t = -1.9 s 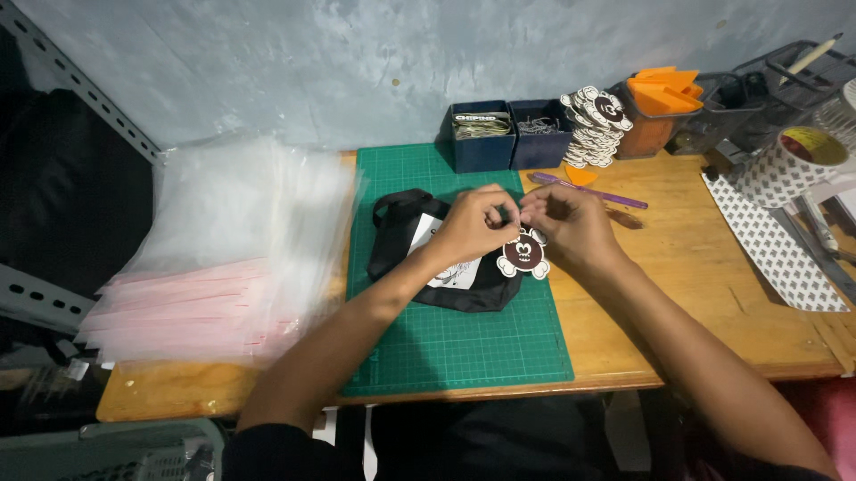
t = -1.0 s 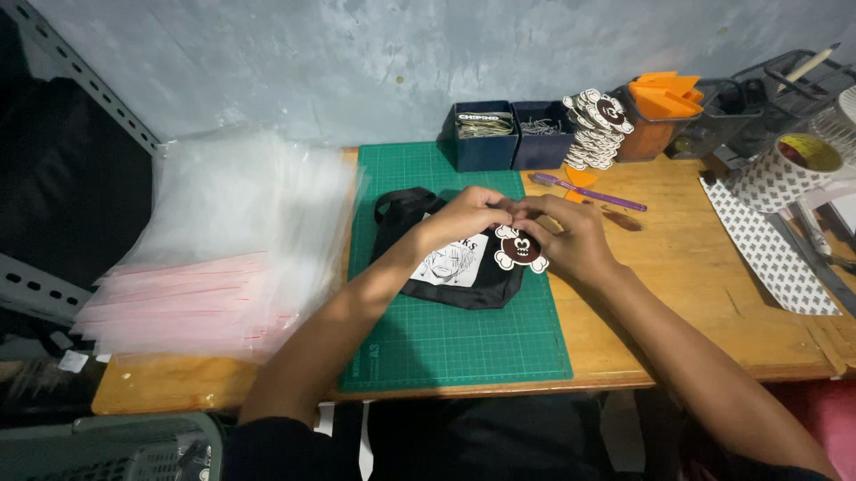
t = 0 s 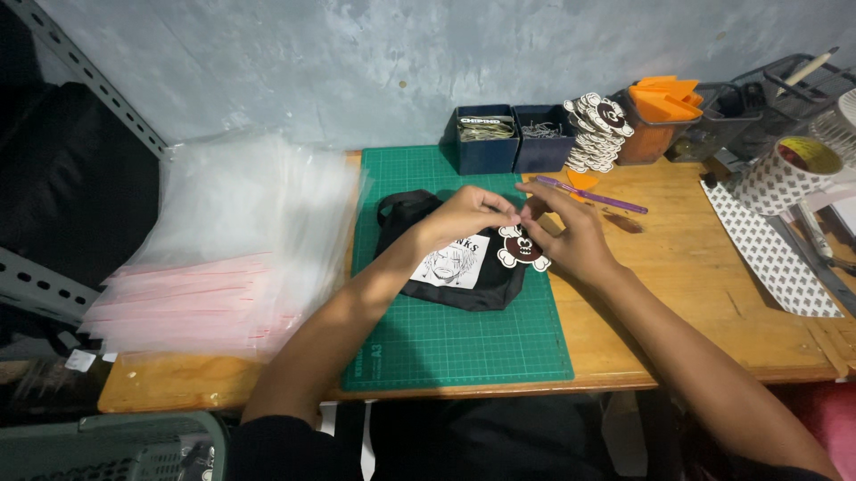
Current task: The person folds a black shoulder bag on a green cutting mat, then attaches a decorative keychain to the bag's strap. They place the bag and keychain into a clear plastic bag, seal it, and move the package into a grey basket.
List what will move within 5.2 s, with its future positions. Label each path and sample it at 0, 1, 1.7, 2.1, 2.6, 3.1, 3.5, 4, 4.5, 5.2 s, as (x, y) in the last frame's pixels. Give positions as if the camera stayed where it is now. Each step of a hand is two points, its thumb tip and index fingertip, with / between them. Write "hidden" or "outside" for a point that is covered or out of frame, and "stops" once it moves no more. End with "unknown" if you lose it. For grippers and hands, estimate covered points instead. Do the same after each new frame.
black pouch with white printed patch: (449, 254) (449, 254) (449, 254) (449, 254) (449, 254) (450, 256) (456, 243) (465, 247) (481, 256) (484, 257)
left hand: (518, 223)/(523, 215) (519, 219)/(519, 208) (520, 219)/(524, 201) (515, 206)/(518, 197) (515, 230)/(527, 202) (469, 223)/(466, 211) (469, 195)/(466, 193) (477, 195)/(476, 193) (462, 219)/(448, 208) (463, 217)/(456, 205)
right hand: (522, 222)/(518, 185) (527, 227)/(526, 220) (525, 223)/(526, 218) (521, 225)/(520, 222) (530, 203)/(534, 203) (535, 216)/(533, 208) (514, 234)/(513, 226) (504, 223)/(502, 188) (509, 224)/(507, 217) (509, 227)/(507, 203)

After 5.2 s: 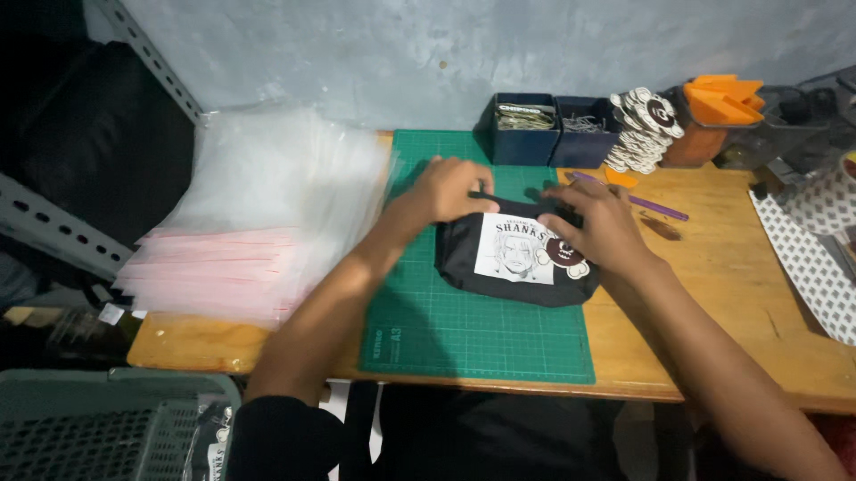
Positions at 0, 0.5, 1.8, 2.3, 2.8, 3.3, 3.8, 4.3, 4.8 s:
black pouch with white printed patch: (516, 249) (519, 248) (464, 249) (464, 249) (485, 251) (496, 262) (498, 256) (500, 263) (500, 268)
bear-shaped keychain tag: (563, 253) (544, 246) (544, 246) (544, 246) (544, 246) (547, 275) (548, 271) (555, 280) (558, 279)
clear plastic zip bag: hidden (316, 213) (336, 211) (380, 204) (375, 198) (373, 190) (367, 193) (380, 193) (389, 192)
left hand: (496, 206)/(489, 194) (324, 211)/(333, 196) (396, 185)/(388, 179) (405, 177)/(411, 163) (401, 176)/(406, 163) (453, 191)/(434, 174) (426, 197)/(422, 162) (443, 191)/(443, 184) (441, 208)/(459, 207)
right hand: (543, 220)/(544, 195) (461, 253)/(456, 238) (385, 172)/(374, 175) (454, 178)/(450, 174) (446, 214)/(465, 183) (474, 215)/(494, 203) (475, 207)/(493, 202) (470, 212)/(486, 213) (474, 219)/(490, 219)

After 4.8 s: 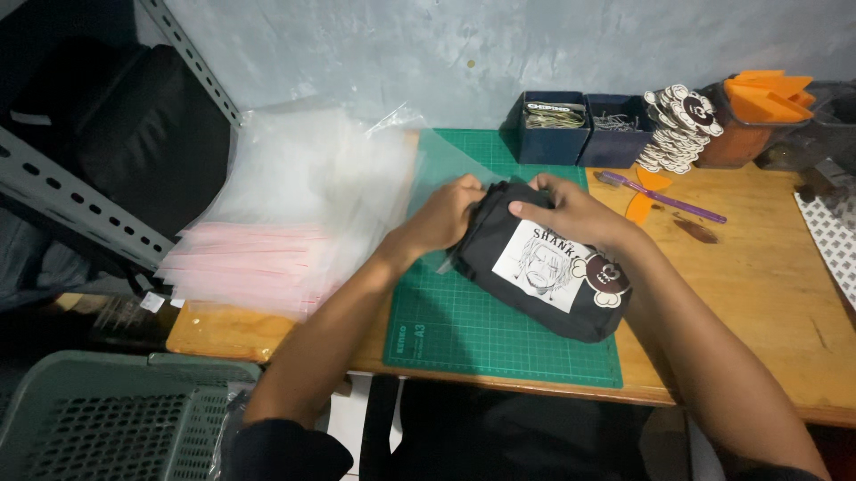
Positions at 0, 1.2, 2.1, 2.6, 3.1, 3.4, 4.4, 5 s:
black pouch with white printed patch: (542, 262) (539, 257) (522, 234) (494, 210) (479, 216) (465, 203) (429, 188) (457, 194)
bear-shaped keychain tag: (605, 274) (598, 268) (587, 253) (573, 246) (569, 258) (558, 224) (477, 198) (502, 204)
clear plastic zip bag: (421, 187) (457, 150) (425, 161) (451, 156) (449, 186) (435, 194) (441, 190) (470, 202)
left hand: (474, 203)/(491, 203) (449, 244)/(531, 183) (474, 233)/(520, 160) (491, 249)/(541, 183) (505, 250)/(536, 188) (488, 230)/(503, 162) (516, 250)/(546, 174) (462, 266)/(465, 155)
right hand: (509, 214)/(524, 215) (517, 212)/(535, 155) (528, 229)/(534, 179) (529, 202)/(545, 142) (515, 205)/(532, 171) (544, 203)/(554, 165) (507, 212)/(513, 207) (539, 203)/(532, 202)

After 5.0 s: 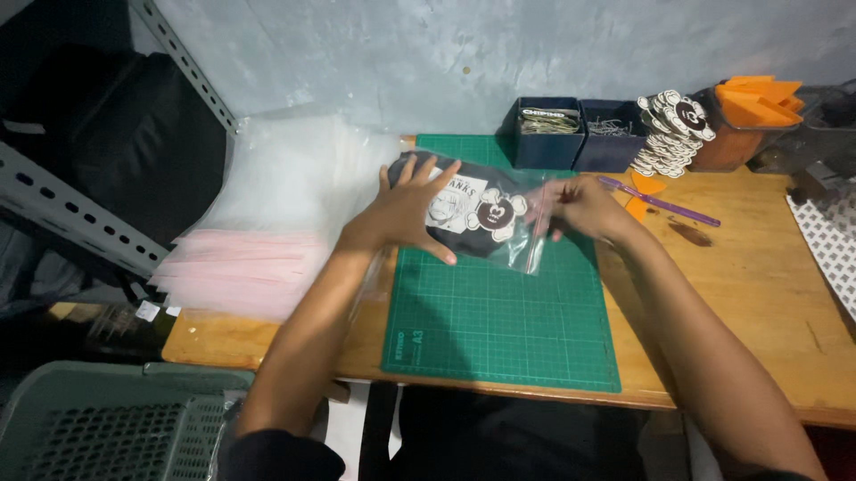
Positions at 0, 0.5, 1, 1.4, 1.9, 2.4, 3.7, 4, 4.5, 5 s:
black pouch with white printed patch: (452, 204) (458, 204) (464, 203) (465, 204) (468, 203) (470, 206) (476, 217) stops
bear-shaped keychain tag: (496, 214) (505, 209) (511, 210) (513, 210) (516, 207) (517, 205) (528, 219) stops
clear plastic zip bag: (465, 210) (474, 207) (481, 206) (480, 209) (485, 207) (487, 209) (495, 221) stops
small CHIPIND logo sticker: (544, 112) (551, 105) (558, 98) (591, 191) (527, 208) (514, 201) (509, 219) stops
left hand: (458, 274)/(460, 163) (472, 260)/(455, 177) (487, 248)/(478, 174) (485, 236)/(477, 187) (494, 236)/(480, 184) (503, 244)/(491, 182) (513, 273)/(522, 206) (507, 271)/(502, 190) stops
right hand: (534, 210)/(527, 210) (542, 123)/(553, 111) (563, 110)/(561, 103) (608, 195)/(589, 185) (552, 212)/(541, 197) (546, 200)/(546, 194) (556, 191)/(560, 194) (569, 180)/(566, 186) (581, 188)/(572, 197) (561, 196)/(560, 204)

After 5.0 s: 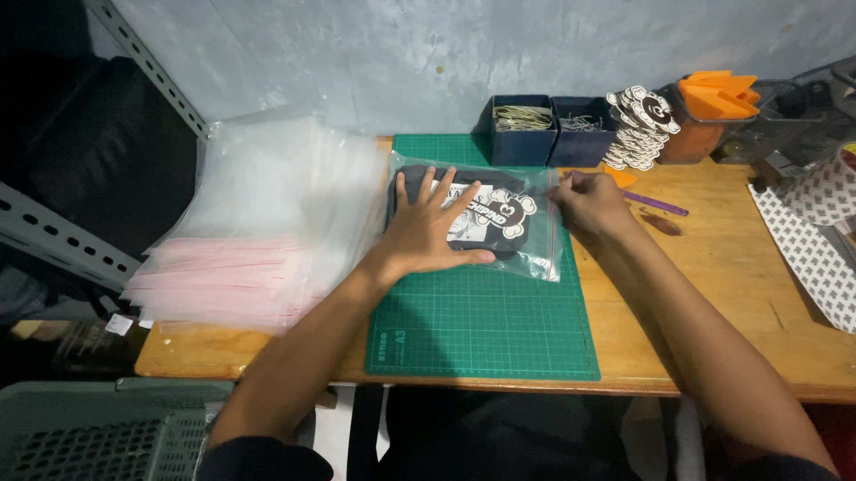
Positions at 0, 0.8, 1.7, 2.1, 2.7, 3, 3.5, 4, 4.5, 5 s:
left hand: (491, 263)/(478, 184) (494, 260)/(476, 183) (494, 255)/(471, 181) (494, 256)/(471, 182) (493, 256)/(470, 181) (494, 256)/(471, 182) (505, 255)/(483, 189) (494, 240)/(480, 189) stops
right hand: (538, 192)/(537, 199) (548, 201)/(553, 211) (546, 214)/(552, 221) (547, 225)/(555, 232) (547, 239)/(554, 251) (547, 244)/(548, 252) (563, 245)/(583, 251) (492, 211)/(478, 182) (486, 220)/(477, 186) (483, 224)/(479, 189)

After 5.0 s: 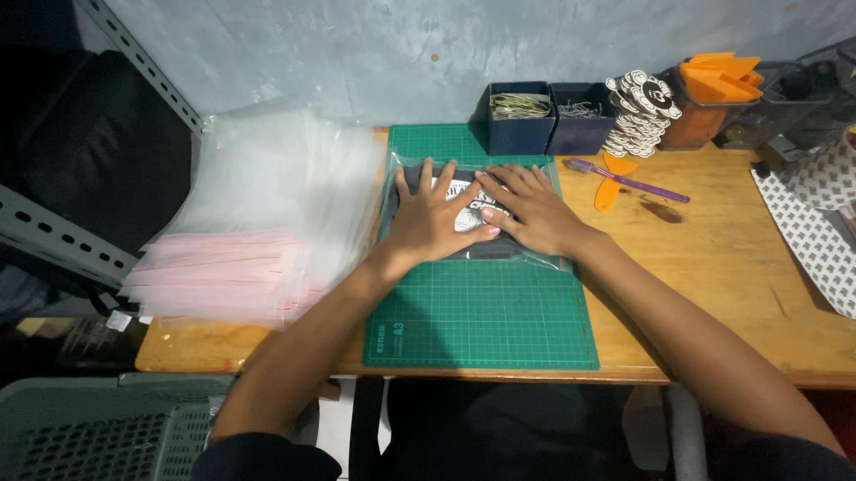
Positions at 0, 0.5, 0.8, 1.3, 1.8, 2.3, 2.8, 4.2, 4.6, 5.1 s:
black pouch with white printed patch: (468, 211) (467, 213) (468, 212) (468, 212) (468, 212) (437, 200) (434, 204) (432, 200) (444, 214) (469, 179)
clear plastic zip bag: (476, 212) (475, 213) (473, 211) (474, 212) (473, 212) (454, 200) (449, 202) (446, 199) (461, 211) (459, 159)
left hand: (492, 233)/(478, 187) (481, 217)/(481, 183) (477, 217)/(476, 195) (478, 218)/(477, 194) (486, 218)/(479, 187) (474, 207)/(461, 161) (516, 243)/(509, 243) (529, 233)/(526, 236) (524, 231)/(521, 236) (362, 143)/(372, 142)
right hand: (482, 215)/(477, 179) (487, 207)/(478, 177) (489, 208)/(474, 181) (487, 209)/(472, 180) (491, 210)/(477, 174) (538, 222)/(553, 237) (534, 248)/(539, 254) (523, 220)/(537, 226) (548, 156)/(548, 181) (519, 167)/(513, 171)

